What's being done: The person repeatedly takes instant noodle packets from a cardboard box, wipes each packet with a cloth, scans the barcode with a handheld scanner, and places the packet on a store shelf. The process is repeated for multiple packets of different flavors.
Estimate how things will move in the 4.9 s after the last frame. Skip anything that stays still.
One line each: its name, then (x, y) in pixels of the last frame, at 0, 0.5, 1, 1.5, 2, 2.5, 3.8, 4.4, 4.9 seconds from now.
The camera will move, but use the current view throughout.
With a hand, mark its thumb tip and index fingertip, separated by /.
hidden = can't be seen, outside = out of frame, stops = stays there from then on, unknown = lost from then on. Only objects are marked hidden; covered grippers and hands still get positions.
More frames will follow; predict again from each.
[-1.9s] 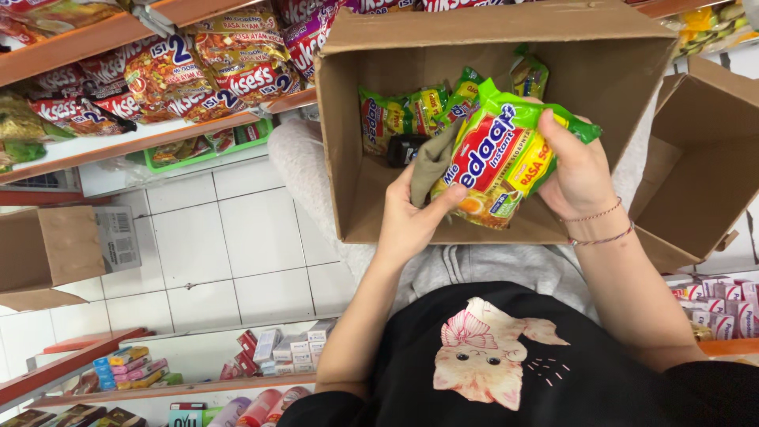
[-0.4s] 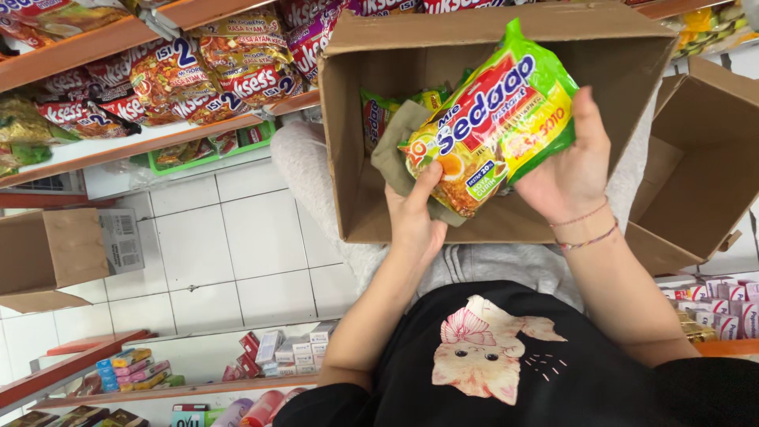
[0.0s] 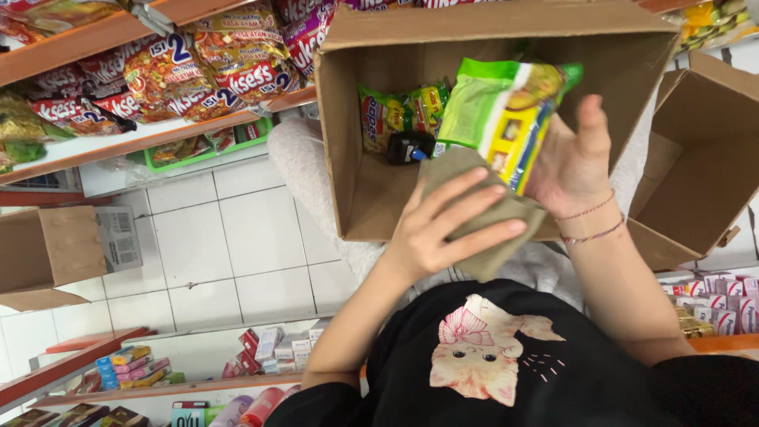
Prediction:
green Mie Sedaap noodle packet: (500, 125) (502, 146) (510, 107) (637, 121) (669, 139) (614, 177) (520, 145) (548, 141) (536, 80)
olive green cloth: (477, 211) (459, 144) (496, 145) (461, 112) (456, 106) stops
checkered cloth: hidden hidden hidden (507, 147) (523, 157) (612, 92) (456, 83) (511, 107) (579, 132)
left hand: (491, 232)/(514, 219) (491, 200)/(456, 141) (518, 204)/(535, 161) (467, 131)/(462, 105) (508, 175)/(535, 126) (544, 151)/(549, 70) (459, 134)/(473, 94) (515, 170)/(513, 140) (558, 192)/(578, 138)
right hand: (581, 104)/(507, 87) (533, 128)/(494, 117) (571, 109)/(508, 97) (758, 117)/(696, 77) outside/(720, 111) (610, 162)/(645, 126) (540, 159)/(534, 111) (546, 151)/(519, 114) (584, 133)/(553, 103)

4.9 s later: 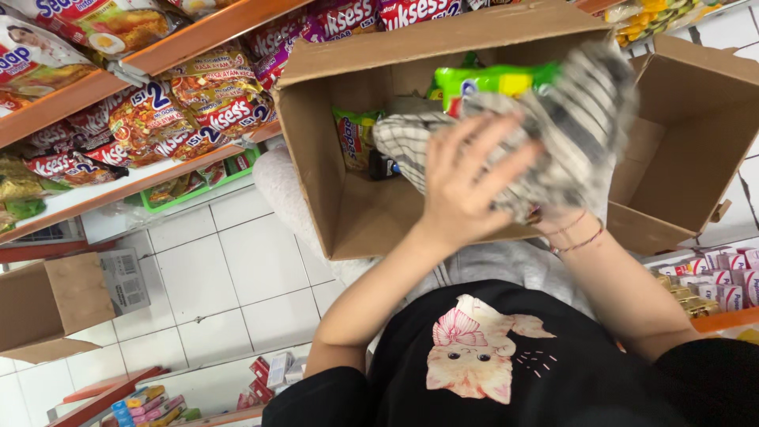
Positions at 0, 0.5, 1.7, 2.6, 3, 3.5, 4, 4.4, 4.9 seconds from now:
green Mie Sedaap noodle packet: (498, 89) (569, 99) (544, 116) (599, 87) (589, 76) (585, 78) (499, 114) (394, 105) outside
checkered cloth: (522, 142) (508, 144) (503, 159) stops
black handheld barcode scanner: (382, 165) (382, 165) (396, 164) (456, 155) (534, 231) (514, 214) (416, 144) (325, 126) (99, 132)
left hand: (525, 198)/(534, 144) (520, 164)/(488, 129) (455, 172)/(448, 158) (423, 226)/(419, 156) (513, 255)/(507, 207) (507, 250)/(489, 203) (439, 189)/(441, 145) (306, 142)/(395, 100) (121, 182)/(172, 95)
right hand: (548, 137)/(520, 109) (574, 166)/(588, 49) (582, 129)/(603, 89) (641, 99)/(670, 65) (618, 94)/(663, 46) (601, 108)/(655, 55) (500, 230)/(577, 142) (457, 127)/outside outside

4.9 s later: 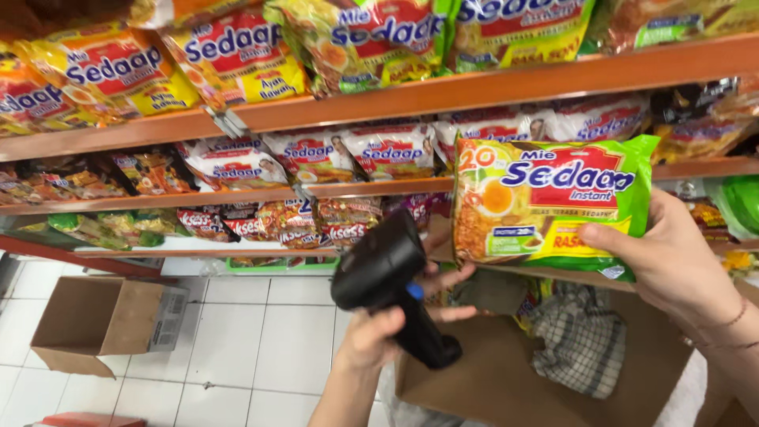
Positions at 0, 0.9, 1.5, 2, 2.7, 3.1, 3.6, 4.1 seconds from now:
green Mie Sedaap noodle packet: (551, 204) outside outside outside hidden hidden hidden hidden
black handheld barcode scanner: (389, 279) (268, 120) (259, 79) (260, 109) (478, 320) (451, 299) (446, 295) (445, 297)
left hand: (397, 318)/(428, 266) (313, 159)/(295, 92) (296, 108)/(261, 25) (297, 139)/(308, 93) (490, 356)/(483, 311) (467, 322)/(461, 318) (465, 315)/(461, 313) (464, 314)/(462, 309)
right hand: (584, 230)/(579, 193) (426, 22)/outside (418, 20)/outside (411, 85)/(396, 39) (576, 278)/(578, 258) (517, 330)/(511, 305) (497, 311)/(499, 295) (474, 276)/(485, 273)

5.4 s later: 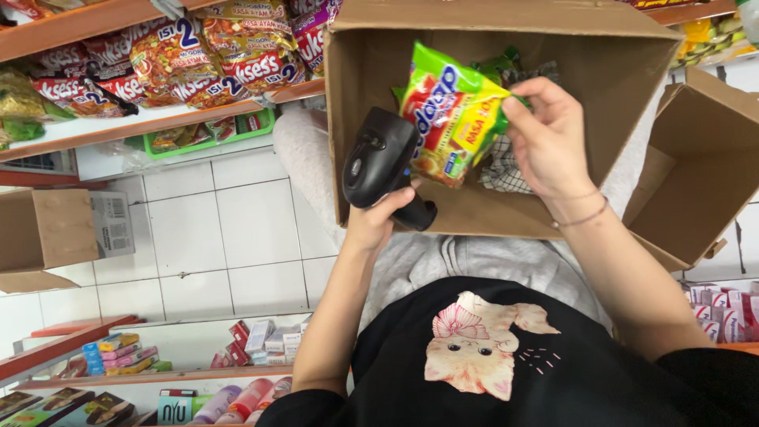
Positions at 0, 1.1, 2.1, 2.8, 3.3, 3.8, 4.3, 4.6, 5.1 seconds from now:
green Mie Sedaap noodle packet: (453, 116) (516, 155) (548, 126) (651, 47) hidden hidden hidden hidden hidden
black handheld barcode scanner: (382, 164) (415, 178) (393, 145) (527, 224) (530, 253) (399, 192) (402, 154) (354, 119) (362, 92)
left hand: (412, 195)/(394, 159) (428, 223)/(424, 181) (428, 178)/(397, 145) (520, 265)/(511, 199) (523, 251)/(537, 189) (443, 246)/(407, 117) (444, 199)/(402, 97) (378, 169)/(389, 74) (396, 153)/(377, 48)
right hand: (507, 104)/(513, 93) (552, 113)/(560, 105) (543, 139)/(532, 110) (634, 76)/(581, 65) (540, 145)/(590, 59) (547, 115)/(547, 44) (573, 67)/outside (594, 18)/outside outside

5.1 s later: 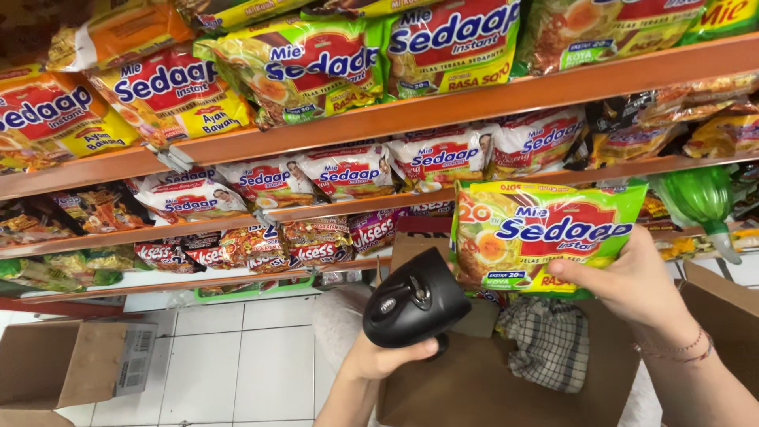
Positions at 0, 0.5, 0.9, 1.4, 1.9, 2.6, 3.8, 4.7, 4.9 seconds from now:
green Mie Sedaap noodle packet: (546, 235) (520, 199) (469, 48) outside outside outside hidden hidden hidden
green Mie Sedaap noodle packet: hidden hidden hidden hidden hidden hidden (495, 295) (495, 295) (478, 302)
black handheld barcode scanner: (415, 302) (307, 201) (294, 138) (277, 52) (268, 66) (300, 60) (448, 354) (424, 333) (424, 333)
left hand: (436, 351)/(426, 273) (424, 310)/(417, 230) (352, 208)/(341, 100) (318, 121)/(302, 11) (349, 138)/(345, 59) (327, 76)/outside (438, 350)/(456, 313) (454, 320)/(456, 287) (448, 320)/(451, 314)
right hand: (554, 265)/(555, 230) (546, 227)/(543, 184) (491, 139)/outside (485, 86)/(459, 79) (497, 16)/(466, 1) (464, 8)/outside (503, 326)/(500, 309) (492, 314)/(489, 302) (483, 290)/(475, 278)

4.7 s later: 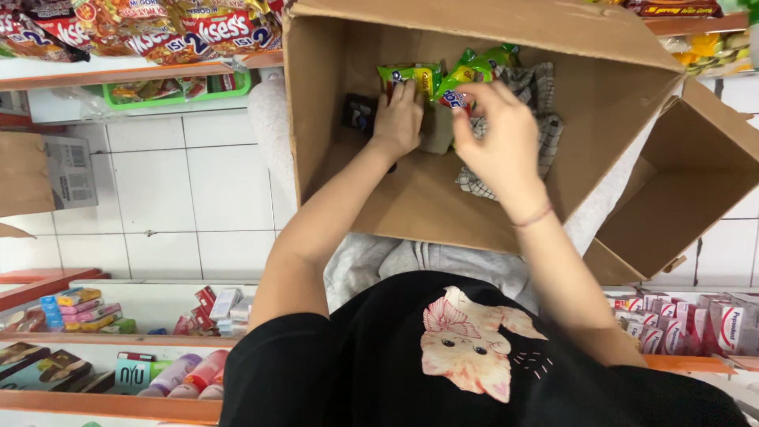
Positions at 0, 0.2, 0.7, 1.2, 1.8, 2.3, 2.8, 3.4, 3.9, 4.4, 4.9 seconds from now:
green Mie Sedaap noodle packet: (465, 83) (442, 101) (451, 85) (445, 78) (451, 133) (471, 125) (464, 113) (482, 130) (529, 126) (515, 142) (497, 169)
olive green cloth: (435, 128) (430, 135) (425, 115) (334, 78) (353, 104) (368, 124) (473, 164) (445, 191) (391, 145) (445, 230) (447, 178)
left hand: (414, 133)/(419, 92) (406, 134)/(411, 127) (407, 126)/(404, 116) (327, 111)/(318, 45) (393, 145)/(375, 88) (381, 155)/(361, 111) (486, 205)/(496, 152) (447, 212)/(477, 204) (391, 161)/(386, 113) (467, 244)/(500, 239) (438, 233)/(443, 178)
right hand: (458, 110)/(456, 94) (451, 90)/(442, 73) (447, 83)/(442, 90) (476, 54)/(479, 48) (530, 83)/(566, 71) (538, 145)/(519, 96) (498, 185)/(487, 137) (576, 118)/(498, 82) (632, 137)/(576, 74) (580, 123)/(524, 91) (556, 143)/(497, 87)

